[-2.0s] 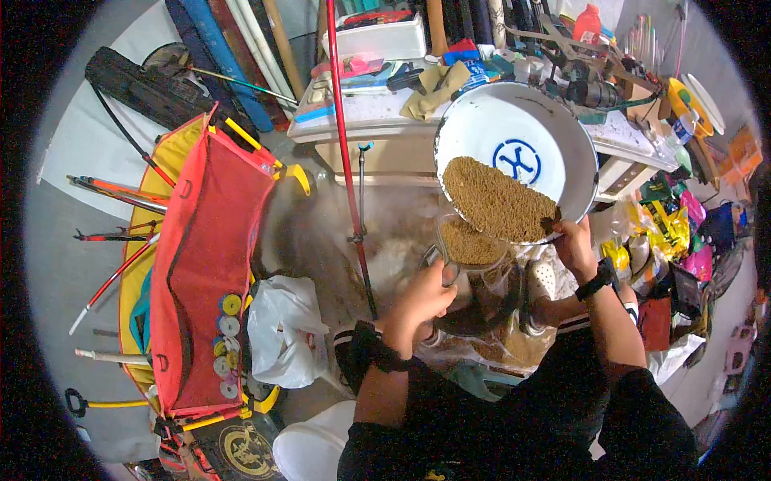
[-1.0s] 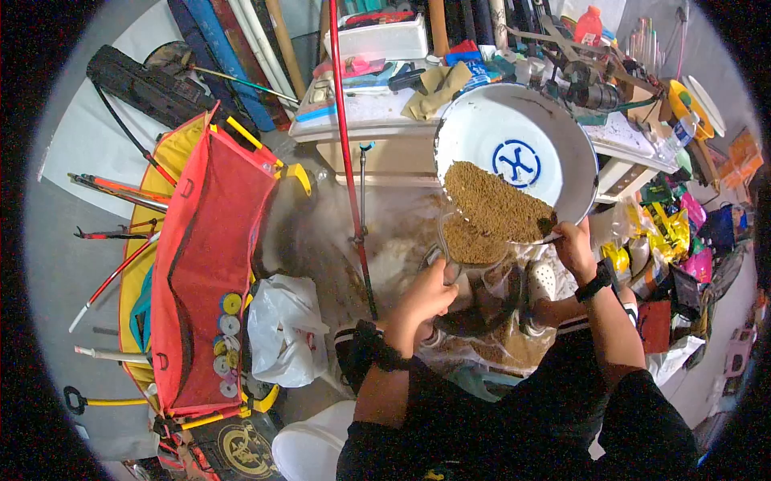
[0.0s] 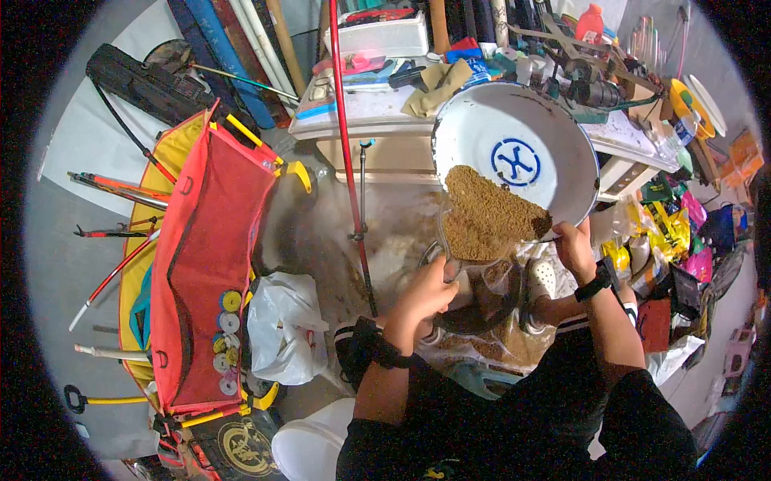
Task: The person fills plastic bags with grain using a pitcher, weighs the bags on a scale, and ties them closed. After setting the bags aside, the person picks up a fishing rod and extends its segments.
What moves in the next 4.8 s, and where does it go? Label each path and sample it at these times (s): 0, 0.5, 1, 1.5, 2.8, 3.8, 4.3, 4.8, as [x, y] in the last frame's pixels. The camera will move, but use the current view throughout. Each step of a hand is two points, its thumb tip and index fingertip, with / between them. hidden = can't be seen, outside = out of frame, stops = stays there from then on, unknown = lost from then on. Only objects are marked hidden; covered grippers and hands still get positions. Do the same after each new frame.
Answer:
white enamel scale pan: [516, 162] [514, 165] [510, 170] [500, 176] [562, 32] hidden hidden hidden
clear plastic pitcher: [473, 240] [474, 242] [473, 240] [477, 236] [480, 245] [565, 169] [560, 177] [559, 181]
left hand: [458, 284]/[452, 268] [462, 281]/[454, 269] [461, 280]/[450, 263] [460, 282]/[455, 268] [464, 285]/[459, 274] [523, 272]/[529, 267] [495, 280]/[487, 286] [495, 277]/[491, 275]
right hand: [557, 227]/[560, 204] [555, 230]/[558, 209] [556, 235]/[557, 208] [558, 233]/[561, 200] [604, 40]/[588, 45] [545, 219]/[536, 220] [565, 232]/[559, 234] [577, 226]/[572, 232]

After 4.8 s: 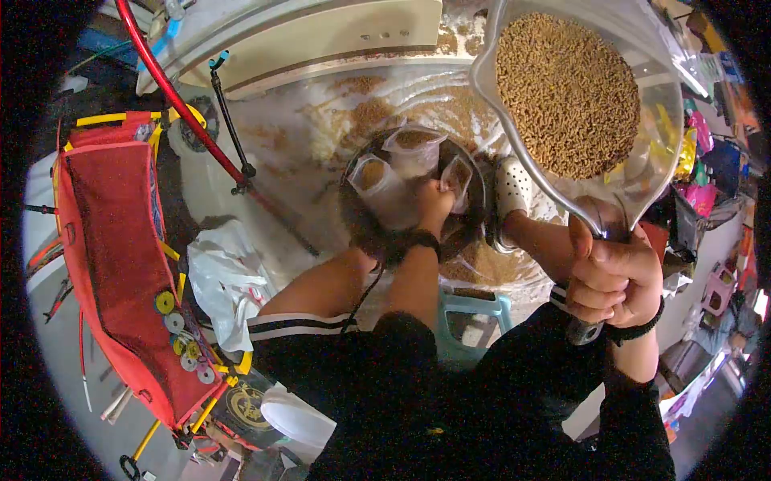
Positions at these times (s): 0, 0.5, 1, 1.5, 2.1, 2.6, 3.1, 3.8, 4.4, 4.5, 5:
clear plastic pitcher: [576, 106] [583, 119] [538, 136] [489, 100] [464, 94] [480, 91] [460, 182] [459, 185] stops
small clear plastic bag: [457, 183] [441, 194] [420, 253] [429, 244] [445, 263] [399, 245] [398, 246] [403, 242] [406, 239] stops
left hand: [447, 190]/[443, 186] [432, 210]/[435, 205] [383, 273]/[386, 267] [388, 245]/[390, 219] [413, 222]/[414, 215] [345, 196]/[356, 197] [345, 191]/[353, 190] [345, 186]/[353, 185] stops
right hand: [604, 245]/[588, 247] [569, 265]/[562, 265] [472, 239]/[480, 242] [464, 269]/[450, 223] [484, 266]/[470, 221] [525, 223]/[490, 238] [503, 326]/[486, 326] [499, 326]/[497, 330] [498, 325]/[496, 323] [497, 325]/[498, 319] [503, 324]/[494, 313]

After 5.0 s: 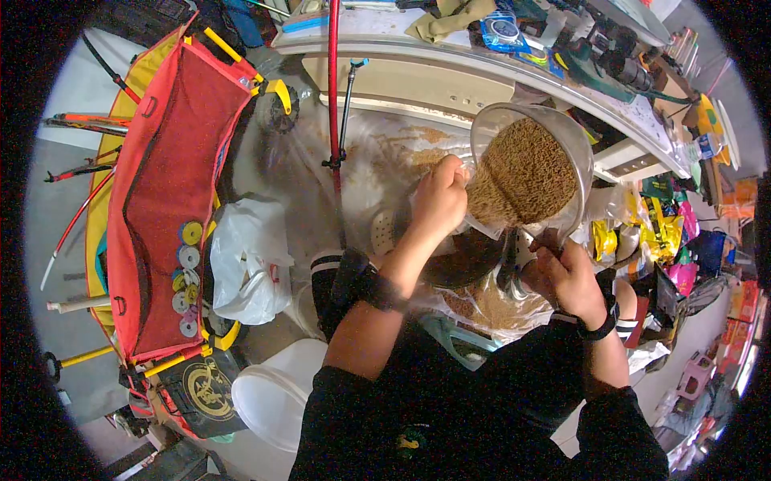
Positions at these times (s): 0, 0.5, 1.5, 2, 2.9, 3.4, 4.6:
clear plastic pitcher: [531, 168] [530, 169] [525, 170] [521, 170] [548, 142] [534, 138] [535, 149]
small clear plastic bag: [484, 212] [486, 212] [485, 212] [487, 212] [492, 210] [490, 222] [493, 236]
left hand: [460, 169]/[462, 170] [461, 170]/[462, 171] [459, 173]/[460, 173] [459, 174]/[463, 174] [465, 177]/[467, 177] [464, 179]/[463, 182] [488, 203]/[491, 209]
right hand: [544, 251]/[537, 249] [541, 252]/[537, 249] [538, 251]/[535, 248] [531, 257]/[540, 250] [528, 222]/[544, 209] [517, 221]/[515, 219] [520, 234]/[522, 235]

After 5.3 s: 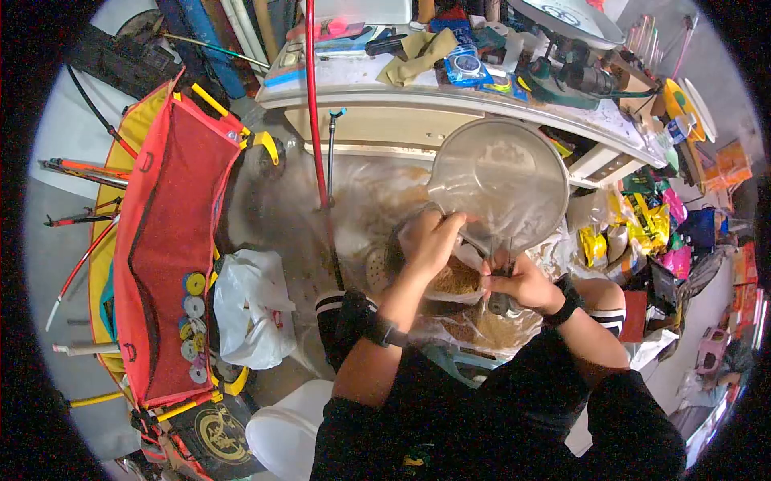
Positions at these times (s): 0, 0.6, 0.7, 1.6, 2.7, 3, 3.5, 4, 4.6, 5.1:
clear plastic pitcher: [499, 183] [485, 164] [492, 157] [405, 121] [511, 232] [501, 228] [494, 229] [510, 225] [509, 208] [509, 217]
small clear plastic bag: [455, 277] [449, 313] [449, 311] [460, 311] [517, 209] [502, 210] [495, 216] [514, 219] [569, 190] [552, 207]
left hand: [462, 216]/[473, 220] [449, 202]/[462, 208] [468, 212]/[479, 208] [452, 192]/[457, 197] [490, 270]/[481, 274] [484, 273]/[476, 276] [479, 278]/[472, 280] [479, 270]/[472, 270] [483, 264]/[476, 267] [488, 267]/[480, 270]
right hand: [483, 282]/[487, 277] [477, 315]/[479, 309] [479, 312]/[479, 304] [499, 312]/[502, 307] [576, 187]/[572, 191] [528, 232]/[522, 188] [498, 260]/[499, 192] [511, 228]/[518, 185] [591, 195]/[606, 172] [583, 203]/[588, 180]

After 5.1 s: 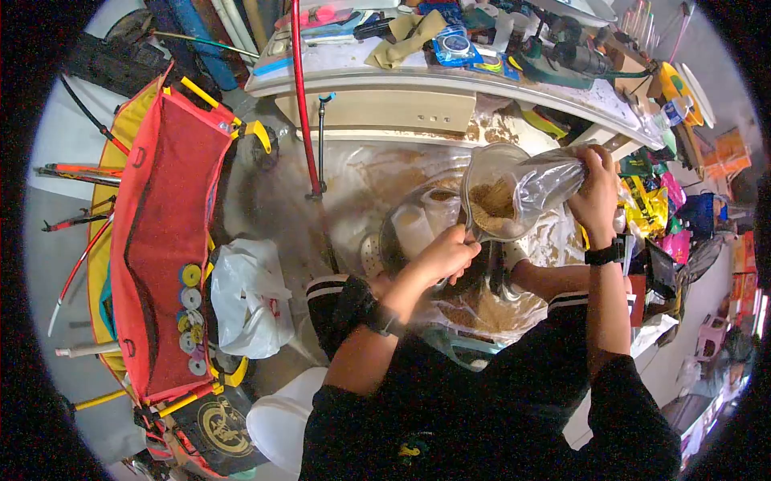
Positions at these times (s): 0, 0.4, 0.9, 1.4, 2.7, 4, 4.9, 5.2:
clear plastic pitcher: [501, 195] [498, 201] [497, 207] [494, 204] [487, 200] [460, 159] [487, 156] [489, 144]
small clear plastic bag: [545, 184] [546, 177] [539, 178] [542, 176] [538, 172] [452, 261] hidden hidden
left hand: [480, 246]/[472, 250] [478, 251]/[470, 254] [479, 254]/[469, 262] [476, 253]/[470, 257] [468, 251]/[463, 252] [444, 216]/[441, 219] [494, 234]/[491, 230] [493, 235]/[491, 231]
right hand: [577, 180]/[581, 156] [577, 171]/[581, 149] [570, 168]/[576, 148] [575, 172]/[574, 149] [570, 164]/[567, 156] [460, 260]/[456, 252] [479, 212]/[472, 232] [477, 212]/[470, 227]

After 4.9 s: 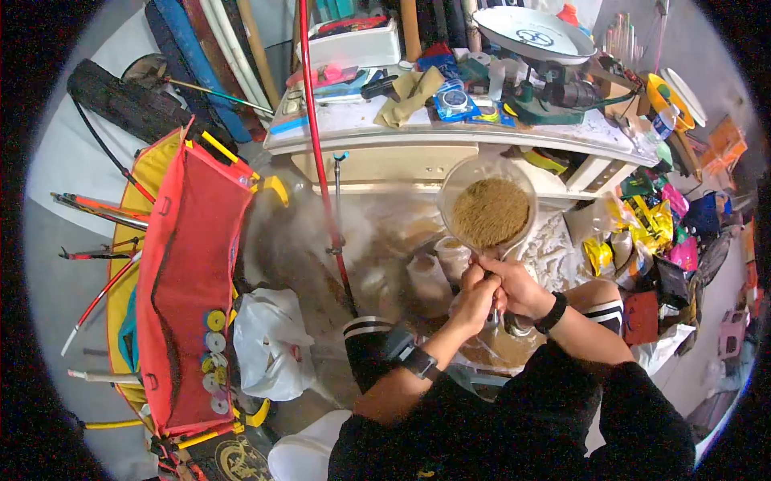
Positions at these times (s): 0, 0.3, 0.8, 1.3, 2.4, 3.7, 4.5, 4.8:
clear plastic pitcher: [488, 207] [489, 196] [481, 200] [477, 204] [475, 199] [491, 210] [621, 195] [510, 226]
left hand: [499, 276]/[497, 273] [499, 277]/[497, 274] [500, 274]/[499, 270] [497, 273]/[495, 271] [500, 276]/[497, 279] [513, 272]/[514, 267] [507, 281]/[517, 282] [509, 289]/[527, 277]
right hand: [484, 258]/[480, 276] [482, 258]/[477, 272] [482, 255]/[478, 268] [481, 260]/[478, 269] [481, 260]/[476, 266] [495, 263]/[481, 271] [604, 257]/[606, 269] [524, 311]/[520, 310]

